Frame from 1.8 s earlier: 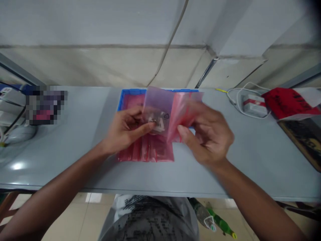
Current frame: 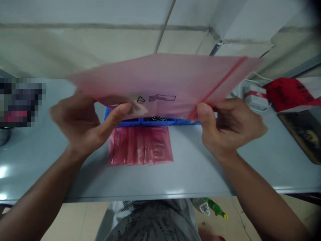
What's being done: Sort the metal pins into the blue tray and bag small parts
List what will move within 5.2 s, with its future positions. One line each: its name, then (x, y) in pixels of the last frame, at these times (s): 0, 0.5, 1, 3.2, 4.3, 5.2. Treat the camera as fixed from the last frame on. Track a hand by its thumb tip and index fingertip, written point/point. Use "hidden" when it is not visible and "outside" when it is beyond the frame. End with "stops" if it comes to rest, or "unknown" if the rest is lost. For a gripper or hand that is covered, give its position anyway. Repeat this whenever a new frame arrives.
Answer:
pink zip bag of small parts: (160, 87) (154, 108) (124, 97) (114, 100) (114, 100) hidden
pink zip bag of small parts: (160, 145) (160, 145) (160, 145) (172, 114) (168, 119) (162, 105)
right hand: (198, 107)/(198, 106) (172, 120)/(167, 108) (178, 127)/(165, 126) (191, 124)/(188, 105) (183, 123)/(177, 107) (196, 119)/(188, 128)

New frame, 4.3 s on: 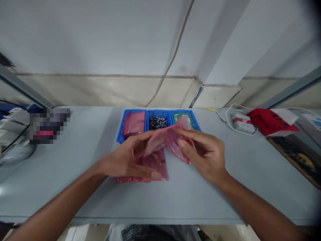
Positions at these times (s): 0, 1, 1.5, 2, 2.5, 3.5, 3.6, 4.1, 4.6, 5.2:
pink zip bag of small parts: (168, 137) (164, 127) (169, 121) (164, 132) (144, 120) (136, 121) (136, 121) (136, 129) stops
pink zip bag of small parts: (156, 165) (156, 165) (156, 165) (156, 165) (156, 165) (153, 163) (153, 163) (163, 166) (160, 130) (144, 112)
right hand: (179, 141)/(174, 129) (188, 138)/(182, 143) (188, 130)/(193, 133) (193, 135)/(177, 147) (173, 141)/(169, 127) (156, 171)/(145, 161) (158, 169)/(145, 159) (175, 158)/(163, 159) (186, 140)/(181, 128) (132, 191)/(119, 171)

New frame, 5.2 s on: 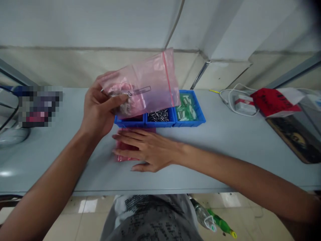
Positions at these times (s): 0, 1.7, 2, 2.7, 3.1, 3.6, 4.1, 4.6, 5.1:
pink zip bag of small parts: (141, 87) hidden (169, 114) (158, 109) (151, 104) (136, 101) stops
pink zip bag of small parts: (142, 144) (156, 142) (156, 142) (156, 142) (156, 142) (156, 142) (156, 142) (157, 141) (168, 98)
pink zip bag of small parts: (128, 146) (140, 144) stops
pink zip bag of small parts: (120, 147) (130, 144) stops

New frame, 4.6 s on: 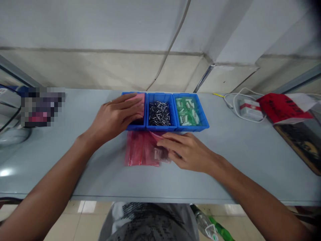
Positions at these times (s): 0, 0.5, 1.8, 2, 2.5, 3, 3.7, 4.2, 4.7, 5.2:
pink zip bag of small parts: (157, 147) (169, 105) (177, 115) (174, 114) (167, 113) (163, 109) (133, 103) stops
pink zip bag of small parts: (140, 149) (140, 149) (140, 149) (140, 149) (140, 149) (140, 149) (140, 149) (153, 147) (161, 152) (177, 106)
left hand: (139, 116)/(148, 108) (145, 128)/(156, 108) (120, 116)/(128, 104) (122, 112)/(130, 100) (130, 103)/(114, 127) (145, 109)/(147, 110) (139, 114)/(140, 109) (137, 116)/(139, 109) (144, 120)/(151, 106) (142, 132)/(148, 91)
right hand: (170, 147)/(158, 144) (196, 136)/(204, 105) (204, 134)/(218, 123) (204, 131)/(219, 120) (213, 119)/(202, 139) (178, 131)/(172, 117) (157, 157)/(145, 145) (164, 153)/(147, 141) (176, 142)/(164, 144) (209, 119)/(212, 103)

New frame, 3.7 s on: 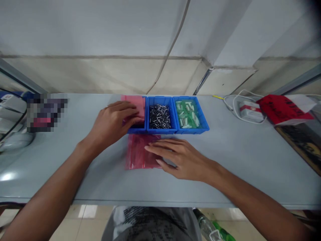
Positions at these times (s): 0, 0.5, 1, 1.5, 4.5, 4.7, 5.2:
pink zip bag of small parts: (146, 152) (154, 151) (161, 156) (176, 112) (172, 130) (177, 107) (156, 116)
left hand: (139, 118)/(140, 113) (137, 119)/(139, 113) (144, 124)/(151, 110) (142, 136)/(148, 96) (138, 118)/(139, 111) (141, 114)/(136, 116) (146, 115)/(142, 104)
right hand: (158, 160)/(146, 148) (165, 156)/(148, 144) (176, 145)/(164, 147) (207, 122)/(210, 108) (202, 120)/(204, 114) (214, 121)/(204, 118) (176, 133)/(171, 124)

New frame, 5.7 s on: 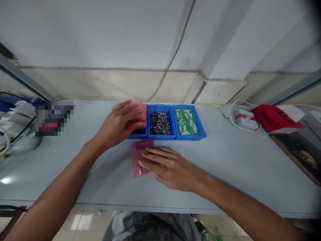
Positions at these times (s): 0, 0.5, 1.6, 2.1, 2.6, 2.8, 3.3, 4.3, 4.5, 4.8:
pink zip bag of small parts: (136, 114) (129, 109) stops
pink zip bag of small parts: (143, 157) (152, 159) (167, 121) (169, 117) (166, 121) (167, 119) (167, 126) (171, 125) (172, 125) (163, 132)
left hand: (140, 123)/(144, 113) (142, 125)/(146, 120) (147, 130)/(148, 118) (146, 126)/(144, 114) unknown
right hand: (152, 171)/(140, 163) (166, 161)/(150, 154) (195, 127)/(195, 118) (199, 125)/(195, 122) (197, 133)/(198, 131) (199, 134)/(198, 134) (198, 134)/(202, 131) (202, 121)/(211, 141) (209, 123)/(202, 134) (175, 138)/(173, 130)

